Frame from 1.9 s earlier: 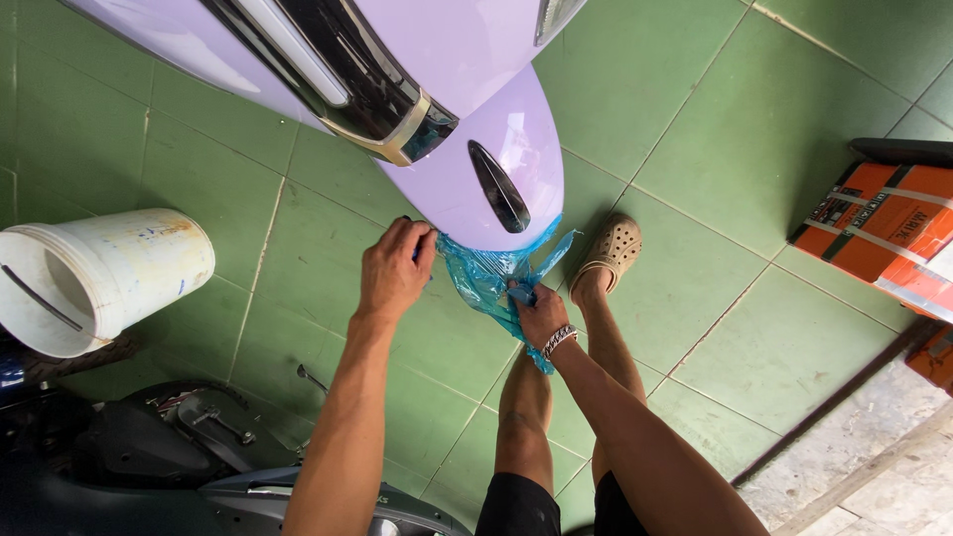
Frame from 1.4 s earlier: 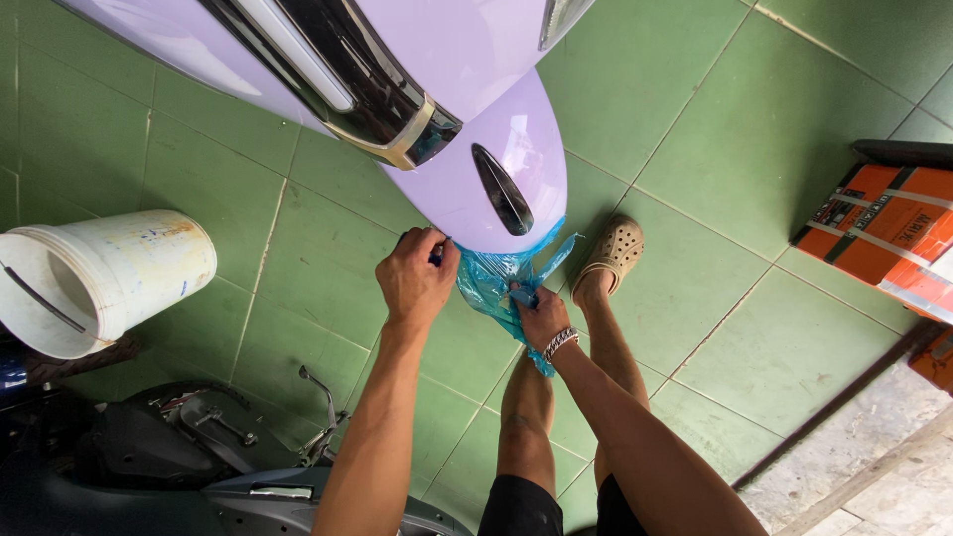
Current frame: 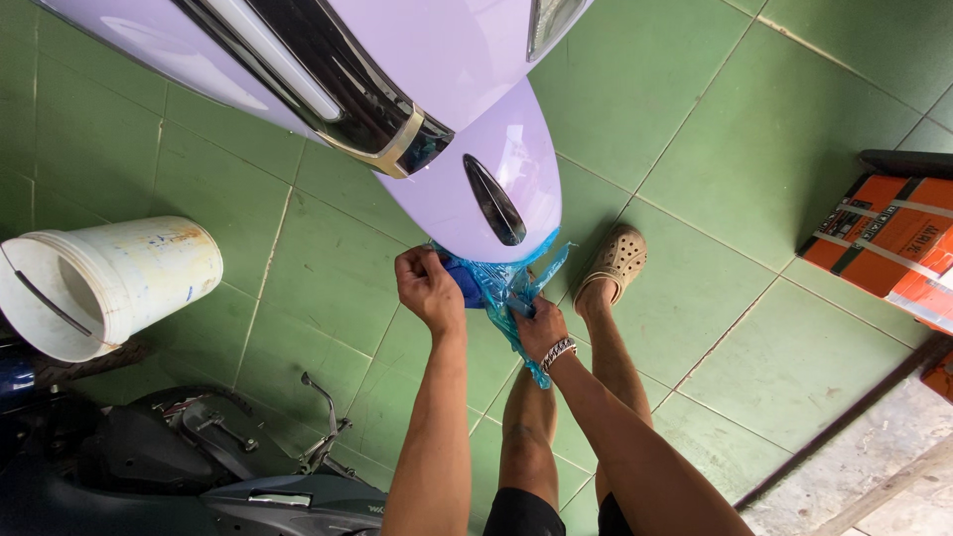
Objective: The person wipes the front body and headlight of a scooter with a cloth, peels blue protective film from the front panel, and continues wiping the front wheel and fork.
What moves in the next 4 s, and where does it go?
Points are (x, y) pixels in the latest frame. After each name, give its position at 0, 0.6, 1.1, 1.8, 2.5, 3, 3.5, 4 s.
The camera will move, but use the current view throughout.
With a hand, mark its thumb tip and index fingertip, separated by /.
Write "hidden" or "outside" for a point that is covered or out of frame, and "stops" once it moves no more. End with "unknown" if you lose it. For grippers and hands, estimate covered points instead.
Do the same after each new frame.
blue cleaning cloth: (465, 283) (461, 283) (459, 276) (521, 403) (505, 301) (514, 322) (653, 348) (593, 312)
translucent blue protective film: (511, 293) (508, 294) (506, 299) (522, 292) (540, 291) (570, 287) (668, 305) (655, 290)
left hand: (427, 248)/(431, 251) (434, 246)/(446, 261) (446, 263)/(459, 278) (484, 360)/(489, 366) (478, 272)/(481, 282) (546, 298)/(543, 301) (604, 310)/(623, 321) (647, 307)/(631, 301)
right hand: (512, 304)/(519, 306) (509, 299)/(522, 315) (510, 294)/(529, 309) (520, 299)/(518, 317) (547, 299)/(557, 319) (592, 298)/(604, 309) (685, 306)/(691, 310) (632, 282)/(625, 285)

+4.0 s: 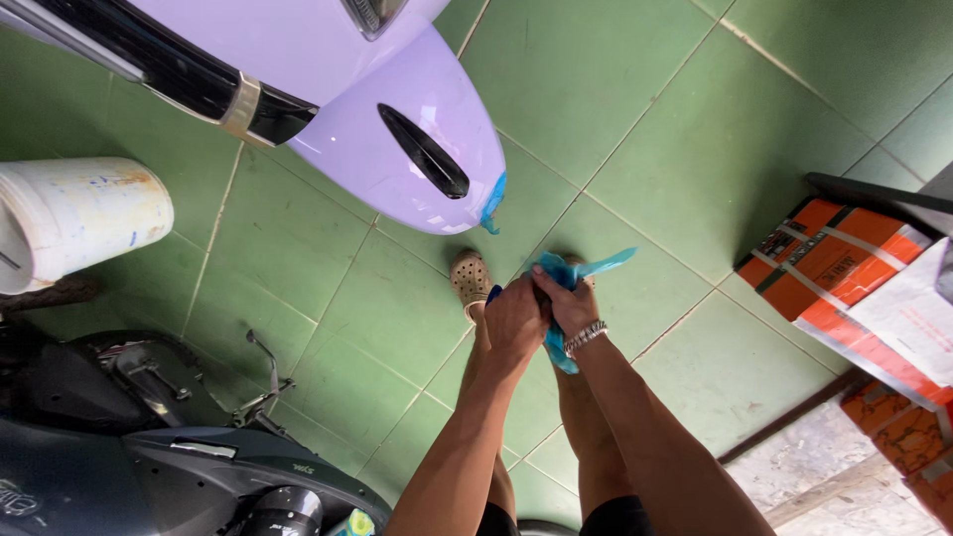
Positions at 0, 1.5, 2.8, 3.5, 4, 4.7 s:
blue cleaning cloth: (494, 295) (554, 274) (515, 280) (509, 285) (545, 305) outside
translucent blue protective film: (561, 280) (559, 192) (528, 197) (557, 191) (545, 263) (606, 374)
left hand: (546, 295)/(532, 288) (566, 237)/(561, 235) (497, 247)/(501, 251) (489, 255)/(499, 257) (533, 270)/(532, 260) (645, 485)/(637, 464)
right hand: (541, 270)/(540, 273) (556, 194)/(565, 195) (517, 189)/(532, 188) (545, 177)/(555, 188) (555, 263)/(547, 252) (618, 506)/(648, 463)

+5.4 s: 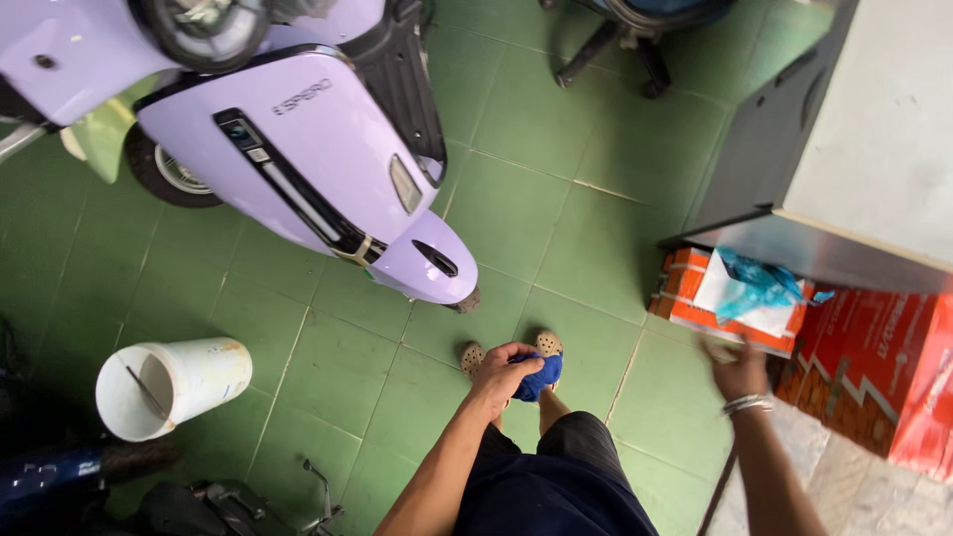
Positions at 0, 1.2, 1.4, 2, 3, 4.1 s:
blue cleaning cloth: (538, 375) (354, 244) (288, 147) (332, 181) (226, 224) (406, 262)
left hand: (543, 361)/(541, 355) (312, 260)/(297, 255) (236, 141)/(213, 153) (309, 186)/(317, 218) (217, 226)/(197, 228) (413, 275)/(401, 261)
right hand: (698, 335)/(730, 324) (388, 209)/(382, 202) (315, 121)/(308, 75) (394, 120)/(379, 104) (407, 261)/(398, 251) (462, 252)/(461, 240)

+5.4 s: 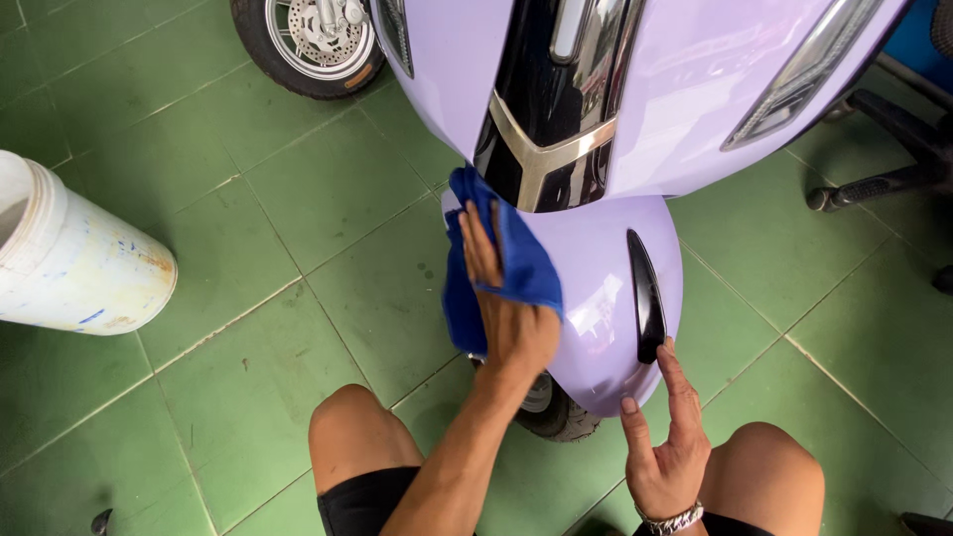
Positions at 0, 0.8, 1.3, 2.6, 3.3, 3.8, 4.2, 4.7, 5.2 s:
blue cleaning cloth: (496, 268) (571, 284) (612, 403) (578, 339) (512, 336) (475, 337) (527, 384) (447, 354) (458, 391)
left hand: (541, 261)/(492, 211) (671, 319)/(666, 275) (545, 529)/(553, 494) (479, 391)/(481, 377) (405, 314)/(412, 304) (381, 311)/(389, 308) (421, 334)/(426, 328) (408, 350)/(411, 346) (433, 367)/(437, 365)
right hand: (628, 400)/(665, 353) (640, 459)/(665, 398) (610, 404)/(644, 352) (485, 331)/(482, 265) (476, 315)/(457, 263) (469, 344)/(448, 313) (526, 427)/(523, 377) (441, 378)/(440, 351) (464, 426)/(459, 394)

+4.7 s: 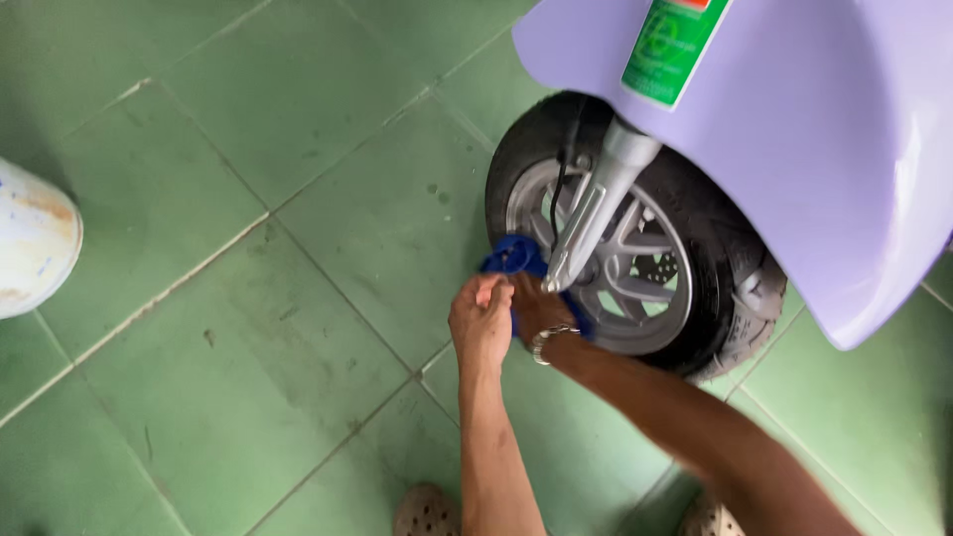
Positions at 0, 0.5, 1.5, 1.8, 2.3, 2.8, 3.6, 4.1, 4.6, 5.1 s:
blue cleaning cloth: (524, 280) (558, 326) (688, 318) (524, 300) (581, 220) (512, 252) (523, 185) (539, 312) (598, 210) (594, 163)
scooter front wheel with lilac fender: (715, 171) (715, 171) (715, 171) (715, 171) (715, 171) (715, 171) (715, 171) (697, 156) (731, 170) (752, 169)
left hand: (507, 281)/(504, 274) (525, 299)/(528, 297) (719, 354)/(674, 326) (511, 301)/(512, 282) (528, 220)/(559, 210) (534, 280)/(525, 254) (508, 232)/(536, 210) (559, 346)/(544, 317) (633, 227)/(618, 197) (603, 210)/(617, 172)
right hand: (523, 313)/(513, 278) (577, 369)/(561, 330) (731, 448)/(705, 387) (734, 387)/(705, 339) (699, 366)/(670, 330) (689, 354)/(661, 320) (681, 369)/(655, 334) (734, 325)/(744, 260) (720, 351)/(704, 324) (706, 377)/(697, 345)

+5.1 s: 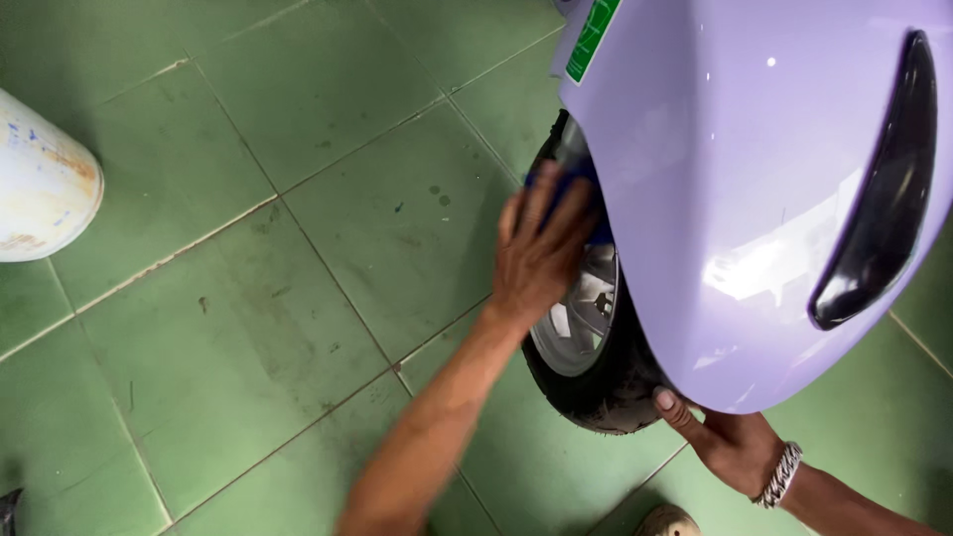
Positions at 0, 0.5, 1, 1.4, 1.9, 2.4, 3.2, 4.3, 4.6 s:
blue cleaning cloth: (573, 198) (415, 372) (517, 372) (630, 239) (551, 333) (605, 312) (771, 196) (816, 124) (702, 178)
scooter front wheel with lilac fender: (715, 223) (655, 164) (700, 134) stops
left hand: (577, 240)/(592, 208) (438, 347)/(441, 340) (499, 355)/(473, 384) (506, 243)/(503, 239) (511, 243)/(504, 243) (570, 351)/(564, 347) (598, 394)/(590, 391) (734, 361)/(746, 342) (652, 385)/(658, 363)
right hand: (653, 407)/(652, 377) (545, 396)/(572, 299) (540, 404)/(528, 377) (600, 250)/(637, 216) (542, 344)/(542, 319) (573, 337)/(574, 317) (796, 153)/(800, 150) (807, 55)/(827, 22) (686, 231)/(698, 99)

